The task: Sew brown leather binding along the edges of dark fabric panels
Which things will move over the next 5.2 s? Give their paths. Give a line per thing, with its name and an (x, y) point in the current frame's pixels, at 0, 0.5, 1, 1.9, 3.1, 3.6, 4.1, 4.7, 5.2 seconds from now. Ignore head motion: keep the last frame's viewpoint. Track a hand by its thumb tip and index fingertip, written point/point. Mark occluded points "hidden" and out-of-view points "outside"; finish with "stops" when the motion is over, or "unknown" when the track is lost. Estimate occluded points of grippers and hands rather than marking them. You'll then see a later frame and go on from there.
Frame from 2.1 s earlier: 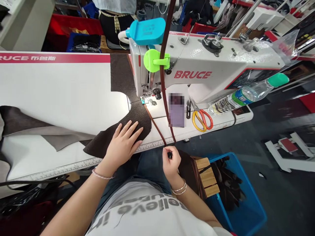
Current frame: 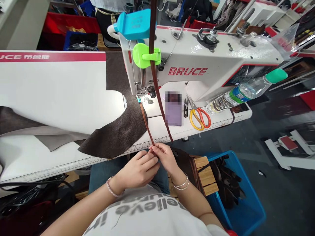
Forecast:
dark fabric panel: (118, 133) (113, 128) (113, 128) (112, 129) (111, 123) (111, 119) stops
left hand: (154, 167)/(159, 164) (135, 134)/(136, 122) unknown
right hand: (151, 146)/(149, 149) (152, 140)/(150, 143) (153, 143)/(151, 148) (151, 143)/(151, 149) (151, 142)/(149, 148) stops

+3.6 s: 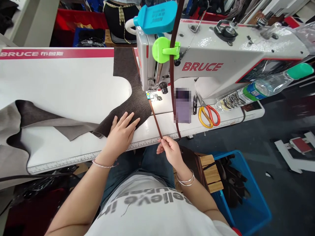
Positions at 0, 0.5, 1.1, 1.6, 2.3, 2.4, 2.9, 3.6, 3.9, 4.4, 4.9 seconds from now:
dark fabric panel: (123, 114) (123, 112) (123, 112) (123, 112) (125, 112) (125, 113) (127, 115) (129, 118) (130, 118) (131, 117) (131, 114)
left hand: (134, 128)/(140, 119) (133, 127)/(138, 118) (135, 130)/(137, 119) (140, 133)/(137, 119) (146, 134)/(140, 119) (149, 135)/(141, 120) (153, 136)/(144, 120) (159, 138)/(149, 124) (161, 138)/(151, 123) (157, 134)/(149, 121) (152, 131)/(147, 118)

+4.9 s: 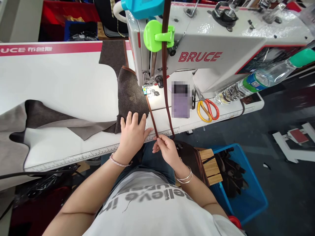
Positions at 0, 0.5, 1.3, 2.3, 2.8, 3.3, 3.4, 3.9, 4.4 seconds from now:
brown leather binding strip: (157, 136) (158, 137) (157, 137) (175, 149) (184, 151) (164, 148) (163, 147) (159, 137) (157, 136)
left hand: (150, 127)/(145, 114) (150, 127)/(144, 114) (144, 125)/(138, 112) (132, 121)/(130, 112) (131, 122)/(130, 114) (133, 122)/(130, 114) (133, 122)/(130, 113) (136, 122)/(134, 113) (137, 121)/(136, 111)
right hand: (157, 137)/(153, 141) (157, 137)/(154, 140) (156, 138)/(153, 141) (177, 154)/(174, 153) (184, 154)/(186, 158) (158, 153)/(158, 145) (157, 148)/(156, 143) (158, 137)/(155, 142) (157, 138)/(155, 141)

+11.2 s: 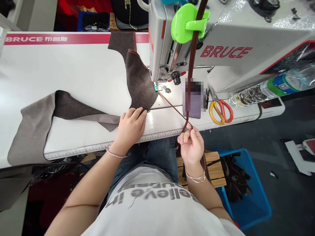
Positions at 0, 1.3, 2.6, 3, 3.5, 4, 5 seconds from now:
dark fabric panel: (139, 104) (139, 105) (146, 106) (147, 105) (148, 105) (148, 104) (148, 121)
brown leather binding strip: (188, 123) (166, 138) (163, 137) (163, 136) (164, 135) (163, 135) (159, 142)
left hand: (145, 120)/(147, 111) (145, 120)/(147, 112) (151, 120)/(156, 118) (155, 119)/(159, 119) (156, 117)/(159, 120) (156, 116)/(158, 116) (145, 137)/(144, 136)
right hand: (192, 128)/(187, 127) (165, 138)/(161, 141) (162, 137)/(158, 140) (162, 137)/(157, 140) (163, 136)/(159, 138) (162, 136)/(158, 138) (157, 144)/(155, 143)

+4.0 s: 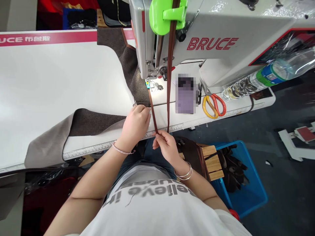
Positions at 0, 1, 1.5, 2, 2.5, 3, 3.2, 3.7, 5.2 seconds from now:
dark fabric panel: (140, 102) (140, 119) (146, 120) (155, 122) (150, 122) (143, 123) (141, 123) (140, 125) (145, 120)
brown leather binding strip: (157, 132) (153, 140) (164, 132) (169, 127) (167, 133) (156, 138) (158, 139) stops
left hand: (149, 113)/(151, 113) (138, 135)/(138, 135) (158, 165)/(160, 166) (139, 155)/(144, 151) (142, 149)/(144, 143) (153, 154)/(155, 152) (145, 147)/(146, 155) (139, 148)/(142, 147) (151, 113)/(152, 104)
right hand: (156, 134)/(152, 136) (152, 142)/(150, 141) (149, 144)/(147, 144) (157, 141)/(157, 137) (154, 140)/(156, 144) (150, 144)/(151, 143) (148, 145)/(151, 139) (150, 146)/(155, 147) (159, 143)/(155, 145)

